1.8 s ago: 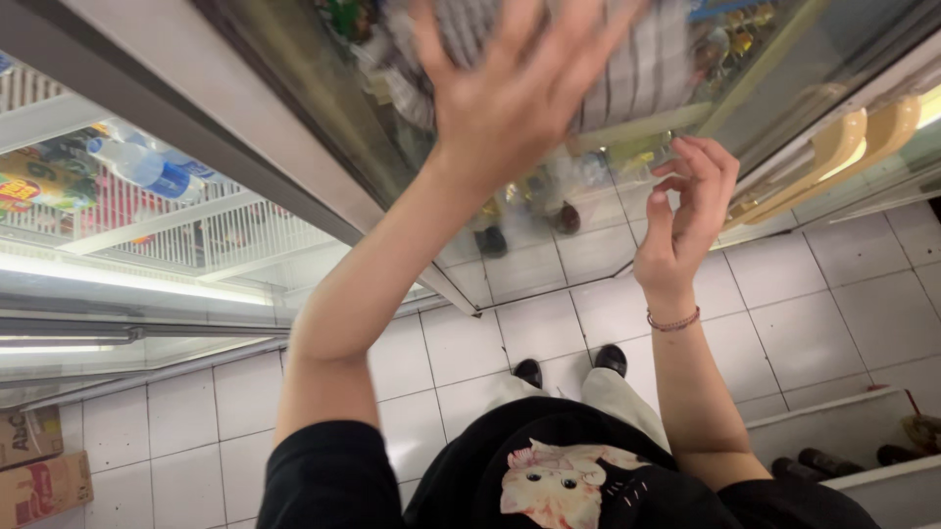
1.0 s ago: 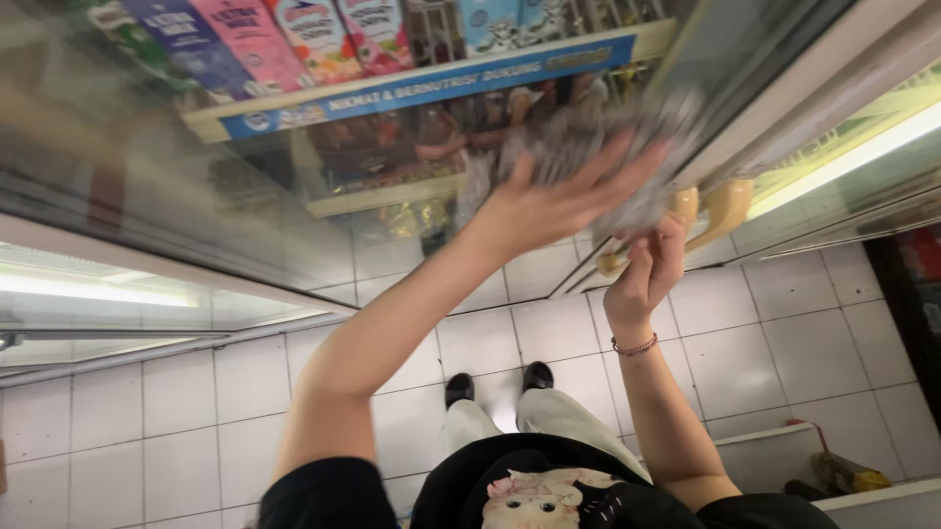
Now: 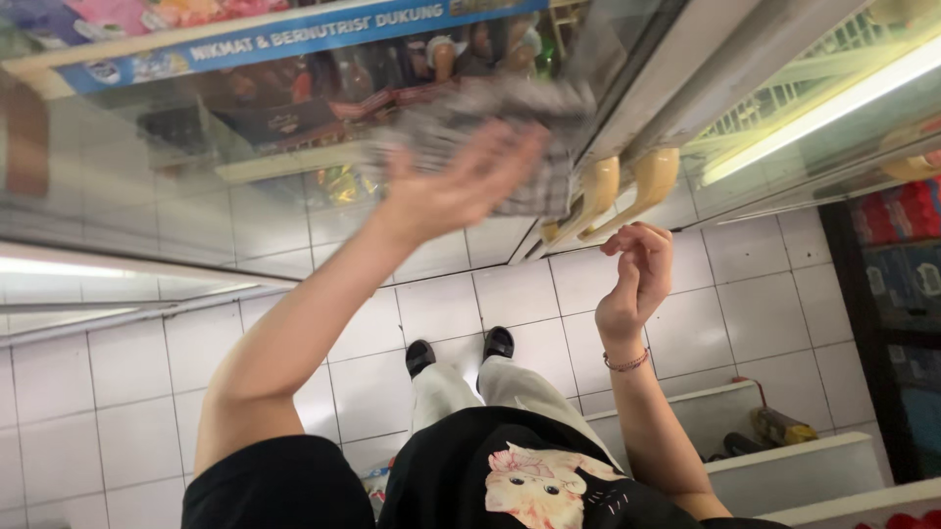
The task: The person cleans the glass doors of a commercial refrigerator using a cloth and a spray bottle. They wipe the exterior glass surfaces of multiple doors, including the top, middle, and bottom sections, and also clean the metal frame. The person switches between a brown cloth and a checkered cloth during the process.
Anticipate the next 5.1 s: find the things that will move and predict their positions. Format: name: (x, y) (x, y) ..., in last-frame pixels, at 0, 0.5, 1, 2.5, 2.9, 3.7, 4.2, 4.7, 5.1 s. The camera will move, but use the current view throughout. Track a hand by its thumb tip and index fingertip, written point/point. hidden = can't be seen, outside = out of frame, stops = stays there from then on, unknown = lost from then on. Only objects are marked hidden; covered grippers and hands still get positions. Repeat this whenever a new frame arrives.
checkered cloth: (485, 144) (387, 244) (293, 247) (338, 220) (345, 225) (525, 221) (498, 239) (445, 264) (412, 260)
left hand: (504, 166)/(529, 138) (393, 269)/(423, 251) (286, 273)/(316, 255) (373, 230)/(347, 224) (397, 234)/(385, 225) (522, 238)/(537, 230) (489, 257)/(494, 248) (448, 274)/(462, 266) (421, 272)/(430, 264)
right hand: (628, 258)/(622, 232) (517, 278)/(504, 259) (385, 299)/(374, 285) (446, 251)/(466, 236) (450, 259)/(476, 241) (521, 275)/(550, 268) (516, 276)/(539, 266) (491, 277)/(507, 264) (459, 283)/(469, 268)

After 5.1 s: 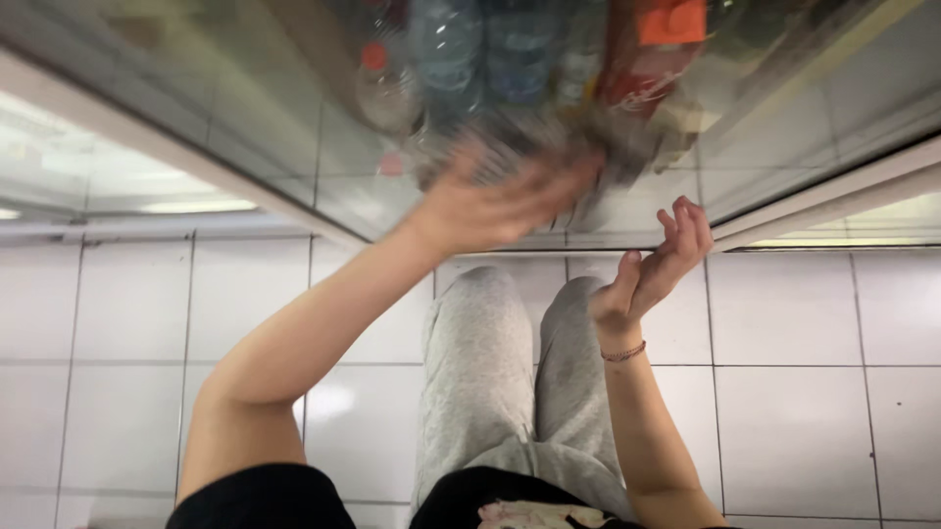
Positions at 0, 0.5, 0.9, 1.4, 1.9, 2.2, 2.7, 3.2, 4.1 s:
checkered cloth: (515, 165) (328, 141) (398, 264) (452, 224) (514, 174) (524, 239) (678, 217) (716, 204) (708, 310)
left hand: (528, 206)/(564, 180) (391, 184)/(395, 147) (416, 284)/(429, 270) (460, 239)/(483, 238) (563, 227)/(553, 210) (544, 261)/(566, 244) (653, 216)/(716, 214) (685, 233)/(733, 224) (691, 328)/(755, 268)
right hand: (638, 251)/(682, 209) (509, 262)/(511, 232) (478, 285)/(473, 263) (517, 261)/(514, 241) (607, 264)/(610, 249) (641, 278)/(644, 255) (687, 298)/(693, 277) (734, 320)/(742, 297) (860, 338)/(879, 279)

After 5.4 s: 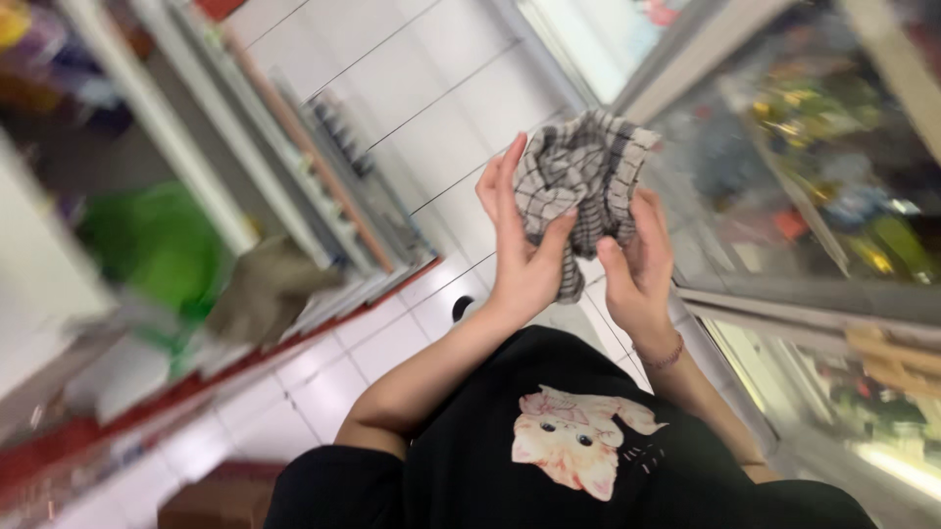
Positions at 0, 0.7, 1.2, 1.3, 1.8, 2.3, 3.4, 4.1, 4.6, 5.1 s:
checkered cloth: (582, 184) (362, 273) (331, 285) (329, 287) (356, 301) (519, 268) outside outside outside outside
brown cloth: (268, 289) (268, 289) (268, 289) (268, 289) (302, 324) (461, 268) outside outside hidden hidden
green spray bottle: (159, 257) (159, 257) (198, 322) (200, 322) (137, 413) (345, 361) outside outside outside hidden
left hand: (569, 216)/(520, 149) (273, 368)/(294, 332) (222, 349)/(248, 349) (227, 345)/(252, 350) (191, 453)/(157, 433) (369, 374)/(327, 357) outside outside outside unknown
right hand: (600, 235)/(614, 183) (368, 272)/(358, 268) (336, 281)/(327, 273) (336, 283)/(327, 275) (360, 306)/(337, 275) (507, 258)/(472, 219) outside outside outside unknown

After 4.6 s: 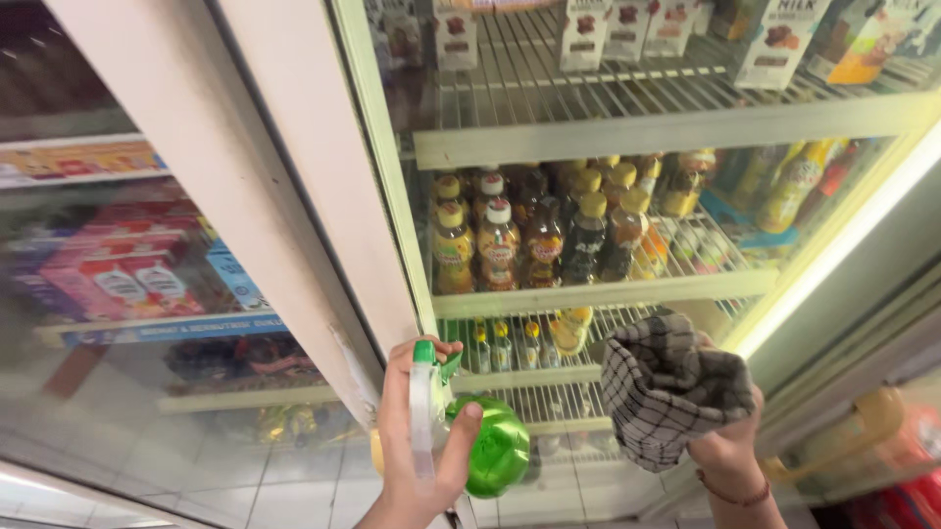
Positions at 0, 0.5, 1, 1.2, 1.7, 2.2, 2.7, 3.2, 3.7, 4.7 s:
checkered cloth: (669, 389) (779, 280) outside outside outside outside (929, 442) (826, 494) (828, 512) outside
green spray bottle: (470, 429) (570, 293) outside outside outside outside outside outside outside outside
left hand: (471, 403)/(443, 353) (602, 165)/(552, 90) outside outside outside outside (726, 480)/(687, 437) outside/(572, 504) outside outside
right hand: (676, 403)/(692, 355) (763, 289)/(815, 248) outside outside outside outside (918, 454)/(932, 442) (840, 517)/(854, 494) outside/(859, 527) outside

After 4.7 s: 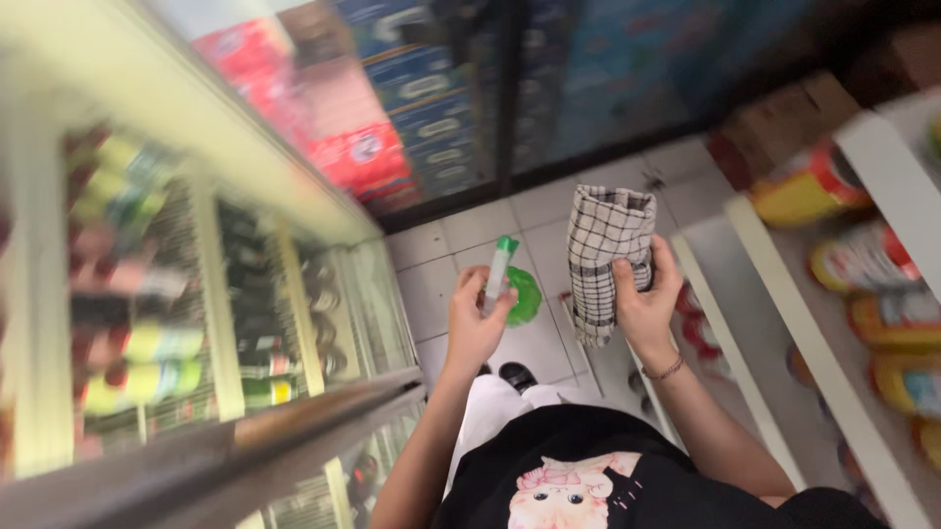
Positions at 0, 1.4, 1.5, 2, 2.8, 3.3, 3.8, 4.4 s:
checkered cloth: (607, 253) outside outside outside outside outside outside outside
green spray bottle: (512, 288) outside outside outside stops
left hand: (511, 293)/(503, 281) outside outside outside outside outside outside outside
right hand: (616, 256)/(628, 232) outside outside outside outside outside outside outside

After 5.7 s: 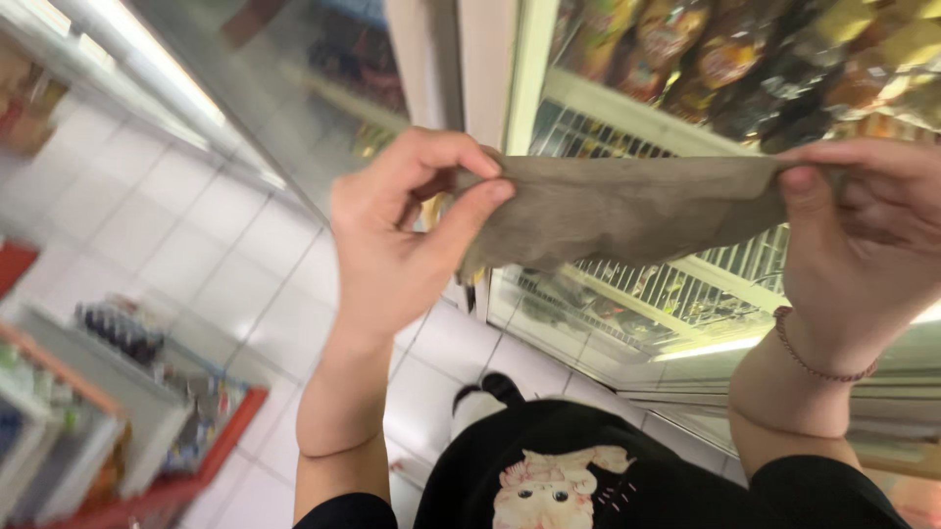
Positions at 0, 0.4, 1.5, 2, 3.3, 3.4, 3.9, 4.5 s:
brown cloth: (625, 209) (909, 9) hidden hidden hidden hidden hidden hidden
left hand: (504, 180)/(490, 160) outside unknown
right hand: (795, 165)/(808, 163) outside unknown

